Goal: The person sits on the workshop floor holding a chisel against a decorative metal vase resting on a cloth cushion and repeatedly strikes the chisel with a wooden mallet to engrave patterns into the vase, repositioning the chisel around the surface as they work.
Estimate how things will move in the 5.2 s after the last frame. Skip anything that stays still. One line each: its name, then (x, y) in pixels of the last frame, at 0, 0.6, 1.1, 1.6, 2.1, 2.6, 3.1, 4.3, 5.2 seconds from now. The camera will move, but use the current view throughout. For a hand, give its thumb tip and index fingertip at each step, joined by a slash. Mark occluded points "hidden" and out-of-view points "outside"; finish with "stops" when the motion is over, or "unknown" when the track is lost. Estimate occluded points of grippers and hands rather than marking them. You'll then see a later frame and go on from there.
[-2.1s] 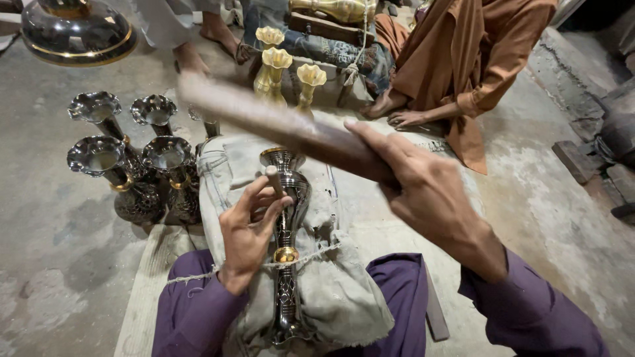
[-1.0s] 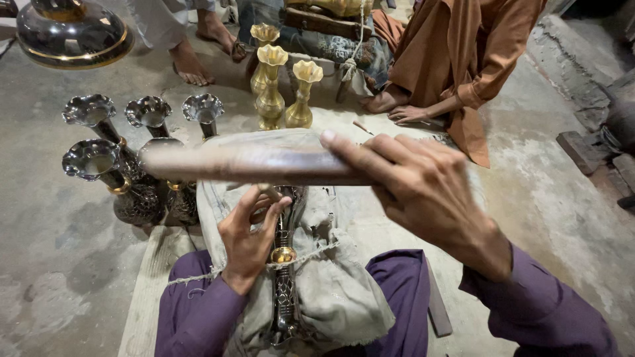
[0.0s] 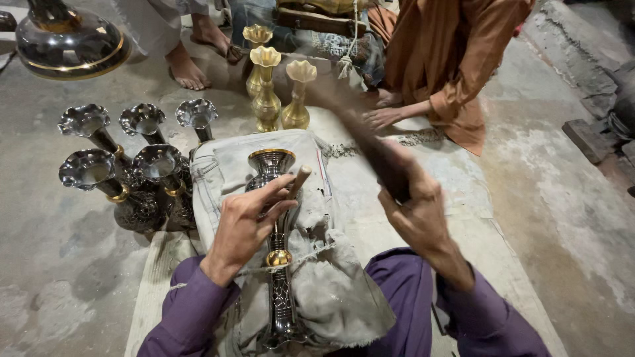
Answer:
flat wooden mallet: (365, 141) (372, 185) (367, 188) (419, 195) (378, 200) (375, 205) (371, 168) (321, 136) (304, 150)
small engraving chisel: (297, 183) (309, 189) (304, 190) (318, 200) (309, 189) (320, 198) (293, 179) (264, 192) (266, 189)
left hand: (289, 205)/(292, 174) (300, 209)/(305, 180) (294, 205)/(305, 175) (302, 213)/(322, 188) (300, 204)/(316, 177) (306, 206)/(324, 183) (288, 194)/(293, 164) (278, 198)/(256, 179) (280, 199)/(260, 178)
right hand: (377, 185)/(377, 143) (377, 208)/(377, 175) (370, 226)/(377, 188) (383, 229)/(390, 203) (375, 234)/(384, 205) (392, 226)/(401, 204) (403, 196)/(412, 157) (378, 155)/(350, 119) (358, 144)/(328, 118)

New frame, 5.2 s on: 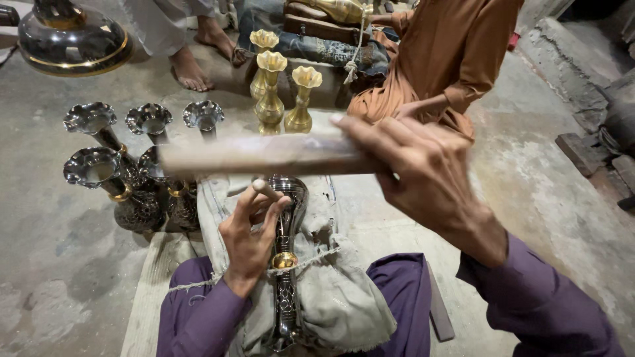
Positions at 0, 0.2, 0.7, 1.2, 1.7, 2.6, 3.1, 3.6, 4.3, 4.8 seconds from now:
flat wooden mallet: (313, 155) (339, 164) (350, 161) (353, 167) (363, 176) (360, 207) (389, 186) (386, 161) (366, 149) (320, 153)
small engraving chisel: (270, 192) (276, 193) (289, 188) (300, 188) (302, 189) (323, 190) (321, 189) (301, 175) (284, 179) (262, 195)
left hand: (283, 203)/(264, 181) (286, 202)/(273, 183) (288, 203)/(282, 174) (298, 205)/(297, 178) (298, 204)/(302, 176) (307, 206)/(331, 177) (307, 202)/(326, 176) (295, 195)/(299, 163) (287, 193)/(278, 165) (282, 201)/(261, 187)
right hand: (366, 151)/(339, 124) (371, 154)/(347, 131) (376, 158)/(362, 136) (386, 176)/(378, 151) (395, 206)/(391, 179) (383, 237)/(382, 200) (404, 218)/(412, 181) (407, 190)/(396, 149) (397, 157)/(369, 120) (351, 146)/(305, 127)

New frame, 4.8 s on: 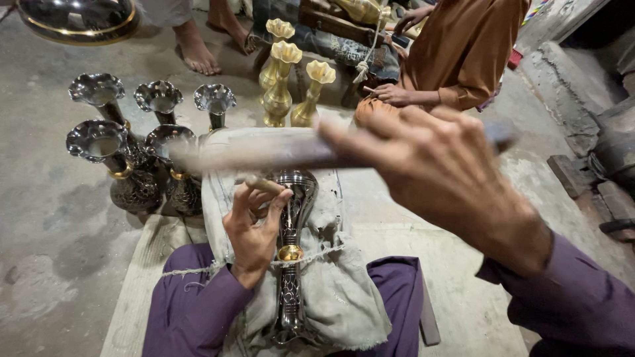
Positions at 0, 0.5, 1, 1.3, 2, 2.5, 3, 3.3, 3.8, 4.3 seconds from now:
flat wooden mallet: (337, 149) (327, 136) (319, 149) (362, 152) (344, 139) (348, 125) (352, 133) (374, 161) (452, 193) (395, 199)
small engraving chisel: (267, 186) (265, 183) (266, 186) (271, 185) (284, 173) (291, 174) (298, 174) (304, 180) (249, 157) (312, 168)
left hand: (286, 194)/(268, 178) (286, 189)/(265, 172) (287, 191)/(263, 175) (290, 191)/(274, 178) (293, 190)/(281, 162) (296, 191)/(288, 162) (298, 191)/(293, 164) (301, 197)/(299, 169) (265, 171)/(248, 140) (302, 184)/(316, 157)
right hand: (368, 145)/(326, 121) (380, 145)/(347, 102) (362, 146)/(324, 116) (369, 151)/(332, 118) (383, 149)/(359, 119) (394, 152)/(379, 121) (389, 161)/(374, 128) (399, 171)/(382, 134) (400, 231)/(417, 212) (379, 241)/(382, 219)

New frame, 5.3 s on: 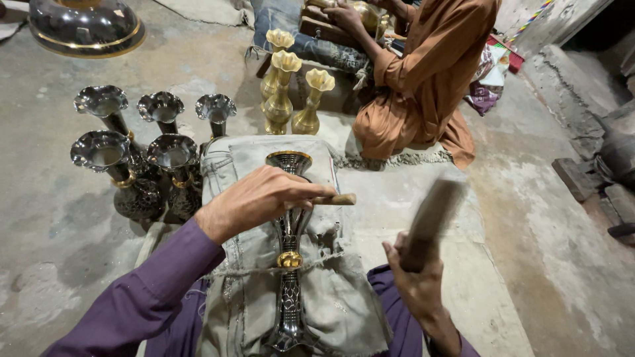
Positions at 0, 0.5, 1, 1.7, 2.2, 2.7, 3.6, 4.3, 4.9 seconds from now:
flat wooden mallet: (430, 226) (397, 250) (368, 225) (428, 243) (410, 223) (415, 177) (362, 134) (381, 192) (398, 165)
small engraving chisel: (329, 200) (332, 210) (336, 201) (335, 208) (326, 195) (311, 174) (268, 169) (314, 180) (305, 182)
left hand: (309, 206)/(334, 191) (308, 203)/(334, 198) (314, 202)/(339, 190) (304, 200)/(340, 195) (308, 204)/(328, 184) (300, 190)/(309, 160) (281, 188)/(268, 162) (298, 196)/(314, 172) (292, 197)/(303, 170)
right hand: (390, 245)/(406, 230) (381, 255)/(394, 248) (373, 258)/(384, 234) (393, 256)/(408, 241) (405, 249)/(415, 223) (422, 215)/(421, 177) (397, 132)/(369, 112) (401, 213)/(386, 176) (408, 194)/(421, 150)

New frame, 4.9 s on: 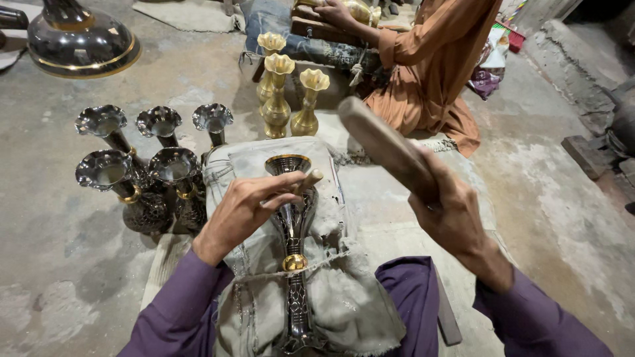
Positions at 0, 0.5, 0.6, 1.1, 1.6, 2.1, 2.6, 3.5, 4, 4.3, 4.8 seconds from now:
flat wooden mallet: (399, 159) (400, 144) (396, 175) (402, 176) (393, 191) (409, 180) (404, 173) (403, 189) (402, 206) (414, 164) (409, 173)
small engraving chisel: (307, 183) (300, 181) (298, 182) (297, 184) (304, 180) (306, 188) (292, 180) (311, 184) (298, 180) (301, 183) (275, 186)
left hand: (295, 199)/(304, 172) (290, 198)/(294, 170) (290, 199)/(293, 169) (290, 199)/(295, 169) (295, 199)/(302, 169) (297, 201)/(306, 174) (291, 199)/(288, 168) (300, 203)/(307, 173) (293, 199)/(298, 165) (294, 201)/(299, 169) (284, 201)/(274, 171)
right hand: (411, 188)/(420, 142) (414, 181)/(421, 132) (417, 184)/(395, 152) (420, 186)/(399, 162) (416, 218)/(395, 175) (425, 191)/(420, 161) (426, 192)/(404, 147) (423, 205)/(409, 173) (416, 218)/(385, 185) (425, 199)/(430, 154) (436, 197)/(411, 149)

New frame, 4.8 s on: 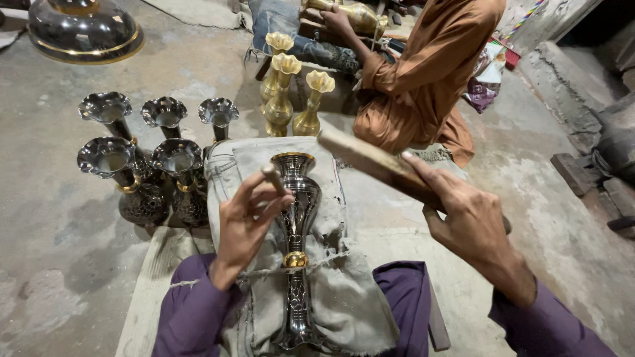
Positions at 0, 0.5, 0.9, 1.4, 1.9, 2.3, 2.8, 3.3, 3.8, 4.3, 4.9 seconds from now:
flat wooden mallet: (409, 178) (374, 163) (371, 159) (371, 157) (378, 161) (350, 156) (394, 206) (392, 187) (313, 149) (370, 173) (376, 288)
small engraving chisel: (277, 183) (271, 193) (268, 192) (270, 199) (276, 199) (287, 192) (326, 204) (267, 197) (269, 201) (222, 233) hidden
left hand: (284, 199)/(276, 169) (285, 208)/(272, 185) (286, 208)/(271, 186) (288, 209)/(273, 194) (287, 210)/(273, 190) (292, 208)/(287, 182) (310, 215)/(324, 191) (284, 209)/(266, 187) (285, 214)/(268, 191) (243, 229)/(236, 220) (186, 328)/(172, 318)
right hand: (433, 203)/(413, 155) (404, 182)/(380, 143) (369, 153)/(326, 143) (381, 150)/(333, 140) (379, 162)/(334, 147) (390, 183)/(370, 136) (409, 223)/(402, 194) (402, 200)/(375, 169) (351, 157)/(323, 118) (398, 179)/(385, 145) (366, 312)/(374, 282)

